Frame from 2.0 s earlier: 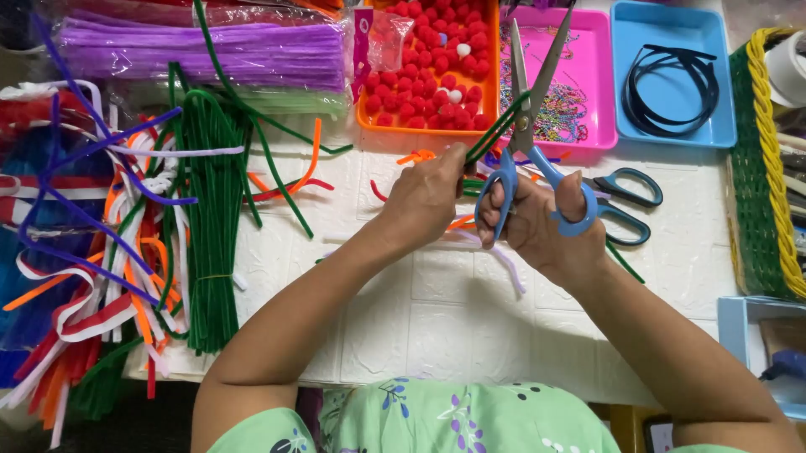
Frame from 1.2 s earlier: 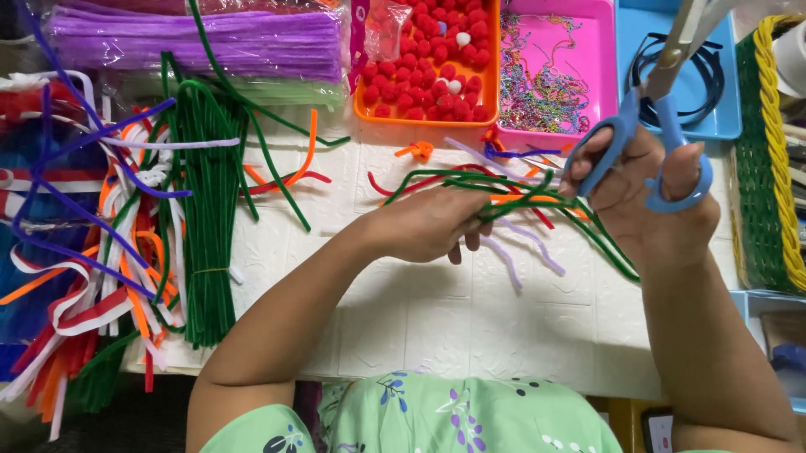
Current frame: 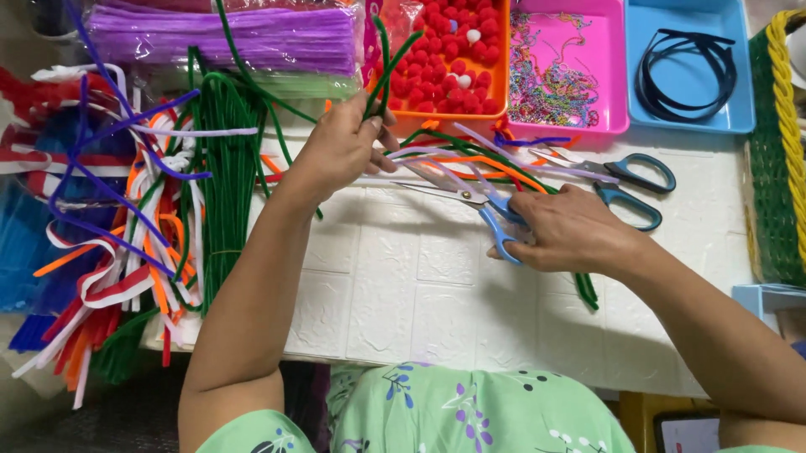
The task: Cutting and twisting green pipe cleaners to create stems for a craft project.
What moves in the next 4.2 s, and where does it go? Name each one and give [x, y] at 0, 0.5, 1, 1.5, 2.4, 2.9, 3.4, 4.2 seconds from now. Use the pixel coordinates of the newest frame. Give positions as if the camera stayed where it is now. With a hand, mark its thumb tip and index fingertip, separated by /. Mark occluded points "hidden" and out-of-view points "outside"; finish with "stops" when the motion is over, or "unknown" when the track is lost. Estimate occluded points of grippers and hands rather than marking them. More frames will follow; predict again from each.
short green pipe cleaner: [388, 76] [422, 88] [434, 105] [437, 111] [475, 180] [480, 172] [498, 162] [496, 156]
short green pipe cleaner: [383, 69] [421, 81] [437, 96] [437, 102] hidden hidden hidden hidden
left hand: [375, 119]/[394, 125] [405, 129]/[422, 135] [421, 142]/[436, 146] [419, 149]/[434, 154] [463, 190]/[468, 187] [440, 177]/[431, 168] [431, 188]/[442, 138] [442, 194]/[435, 189]
right hand: [504, 251]/[520, 232] [516, 252]/[529, 214] [515, 228]/[525, 209] [508, 274]/[520, 272] [498, 178]/[503, 177] [513, 180]/[512, 182] [520, 169]/[524, 165] [522, 167]/[523, 157]

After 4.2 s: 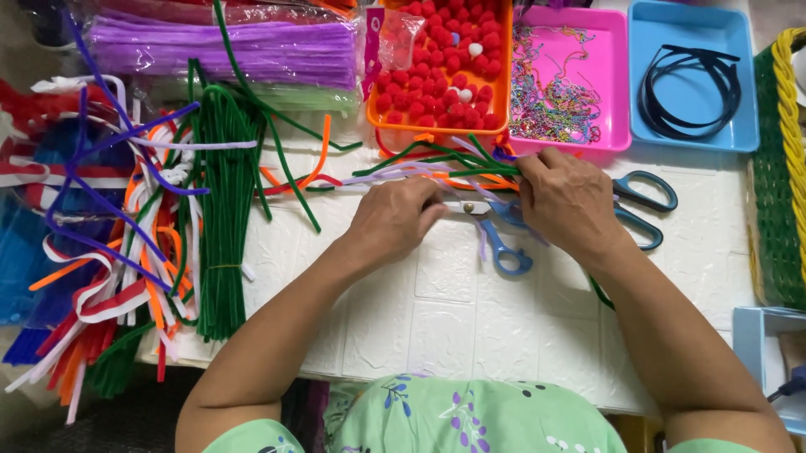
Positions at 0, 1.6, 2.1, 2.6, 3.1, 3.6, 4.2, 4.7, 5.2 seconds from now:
short green pipe cleaner: [499, 170] [480, 182] [483, 187] [468, 185] [491, 168] [506, 152] [510, 148] [500, 135] [495, 144]
short green pipe cleaner: hidden hidden hidden hidden [480, 160] [492, 154] [467, 149] [488, 138] [485, 141]
right hand: [525, 182]/[526, 171] [503, 179]/[499, 176] [499, 186]/[493, 177] [486, 185]/[480, 175] [510, 175]/[502, 166] [506, 178]/[514, 192] [506, 175]/[491, 179] [518, 156]/[531, 170] [510, 157]/[530, 178]

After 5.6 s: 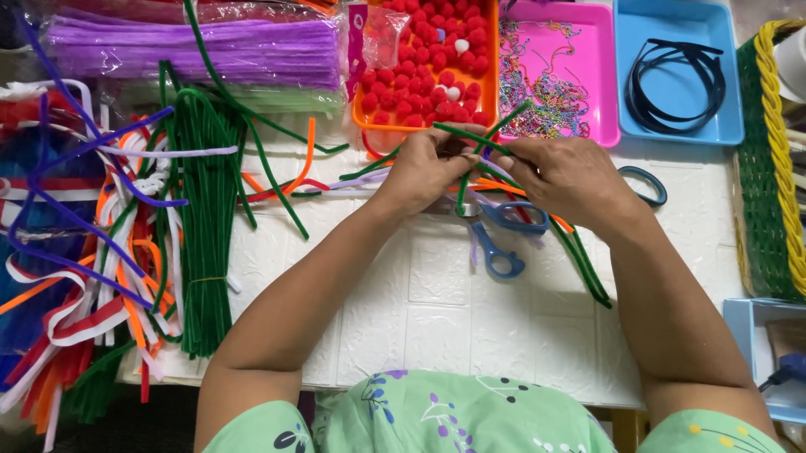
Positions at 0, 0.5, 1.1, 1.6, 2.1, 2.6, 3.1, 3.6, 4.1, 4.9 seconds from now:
light blue-handled scissors: [472, 211] [472, 211] [472, 211] [472, 211] [472, 211] [472, 211] [472, 211] [472, 211] [477, 228] [503, 201]
short green pipe cleaner: [489, 143] [477, 136] [483, 157] [497, 148] [499, 149] [499, 156] [464, 135] [455, 133] [450, 127] [430, 106]
short green pipe cleaner: [479, 148] [456, 171] stops
left hand: [479, 155]/[484, 126] [467, 118]/[483, 109] [470, 131]/[481, 119] [490, 161]/[489, 171] [505, 168]/[504, 141] [492, 176]/[493, 176] [478, 141]/[481, 131] [471, 141]/[471, 131] [461, 134]/[462, 125] [448, 100]/[446, 97]
right hand: [505, 156]/[524, 177] [511, 177]/[491, 140] [518, 151]/[506, 141] [514, 143]/[503, 136] [516, 136]/[510, 128] [508, 146]/[502, 140] [512, 160]/[521, 162] [506, 268]/[509, 216] [521, 279]/[529, 230] [566, 263]/[524, 271]

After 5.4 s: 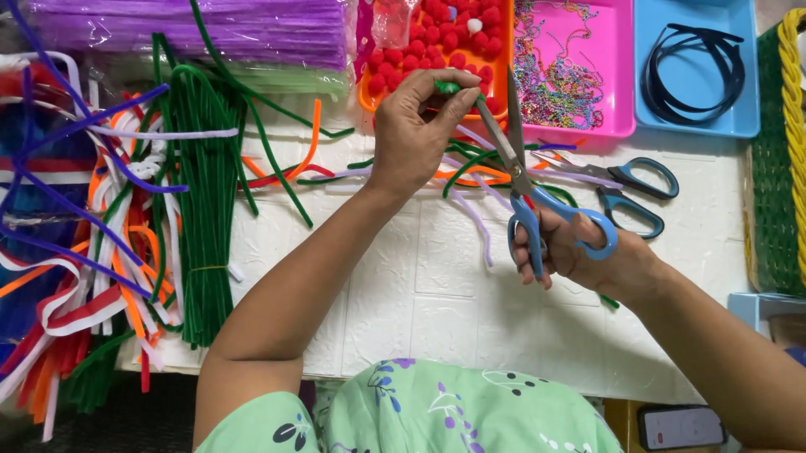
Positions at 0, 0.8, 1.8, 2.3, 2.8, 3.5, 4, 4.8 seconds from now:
light blue-handled scissors: [520, 179] [517, 135] [534, 140] [503, 217] stops
short green pipe cleaner: [448, 88] [485, 106] [425, 58] [458, 100] [474, 115] [480, 131] [496, 124] [494, 127]
left hand: [473, 93]/[476, 82] [491, 114]/[494, 96] [425, 59]/[426, 42] [462, 91]/[471, 81] [489, 112]/[497, 97] [488, 137]/[484, 85] [501, 130]/[503, 105] [492, 124]/[491, 107]
right hand: [580, 223]/[516, 241] [583, 173]/[490, 197] [552, 200]/[521, 202] [546, 256]/[554, 219] [506, 139]/[504, 126] [508, 133]/[505, 129] [514, 126]/[512, 122] [516, 136]/[503, 115]

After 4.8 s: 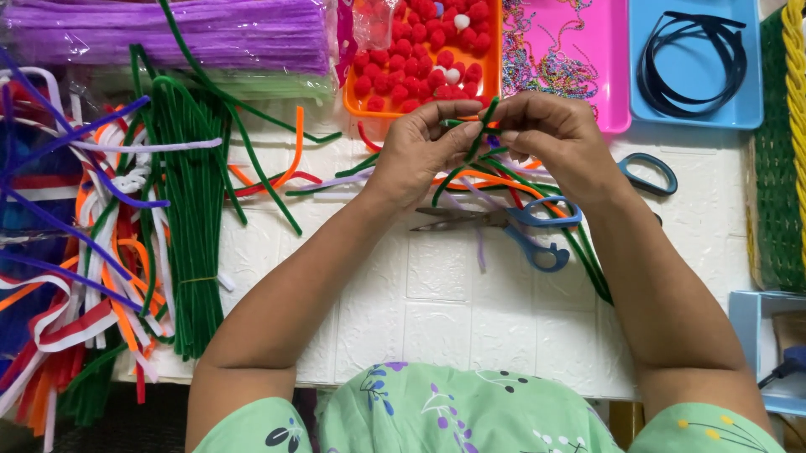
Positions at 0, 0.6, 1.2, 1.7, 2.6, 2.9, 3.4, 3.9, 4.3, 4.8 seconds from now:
short green pipe cleaner: [482, 128] [473, 123] [472, 120] [467, 108] [483, 145] [478, 146] [479, 153] [508, 141] [497, 157] [497, 157]
left hand: [480, 126]/[479, 108] [473, 120]/[484, 129] [476, 123]/[485, 126] [462, 115]/[469, 113] [475, 159]/[472, 162] [468, 160]/[466, 164] [471, 168]/[464, 173] [502, 155]/[506, 142] [499, 171]/[498, 162] [497, 168]/[485, 176]
right hand: [506, 137]/[492, 116] [510, 121]/[478, 117] [514, 122]/[470, 127] [512, 116]/[498, 115] [505, 140]/[498, 145] [492, 146]/[493, 149] [480, 144]/[473, 139] [519, 121]/[521, 128] [506, 135]/[505, 142] [503, 137]/[503, 145]

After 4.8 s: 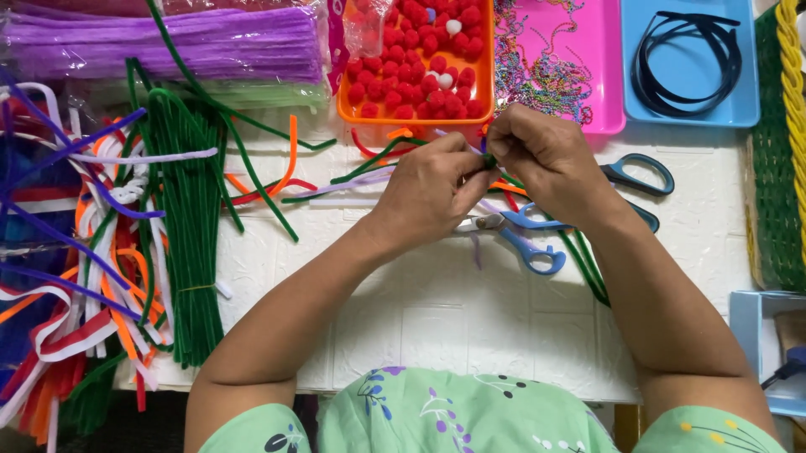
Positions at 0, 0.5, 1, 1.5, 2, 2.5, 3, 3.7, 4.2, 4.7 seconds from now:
short green pipe cleaner: [489, 161] [469, 129] [462, 123] [454, 127] [461, 124] [466, 130] [491, 181] [476, 160] [480, 162] [476, 125]
left hand: [489, 172]/[477, 180] [471, 138]/[473, 132] [477, 136]/[472, 127] [472, 132]/[468, 137] [476, 129]/[474, 131] [474, 139]/[473, 135] [483, 175]/[496, 154] [469, 151]/[475, 163] [474, 169]/[477, 162] [474, 139]/[480, 133]
right hand: [495, 142]/[494, 150] [513, 122]/[502, 109] [482, 140]/[474, 130] [490, 137]/[486, 139] [486, 139]/[486, 134] [488, 139]/[484, 148] [500, 174]/[461, 171] [498, 154]/[494, 156] [494, 159]/[497, 155] [494, 129]/[480, 130]

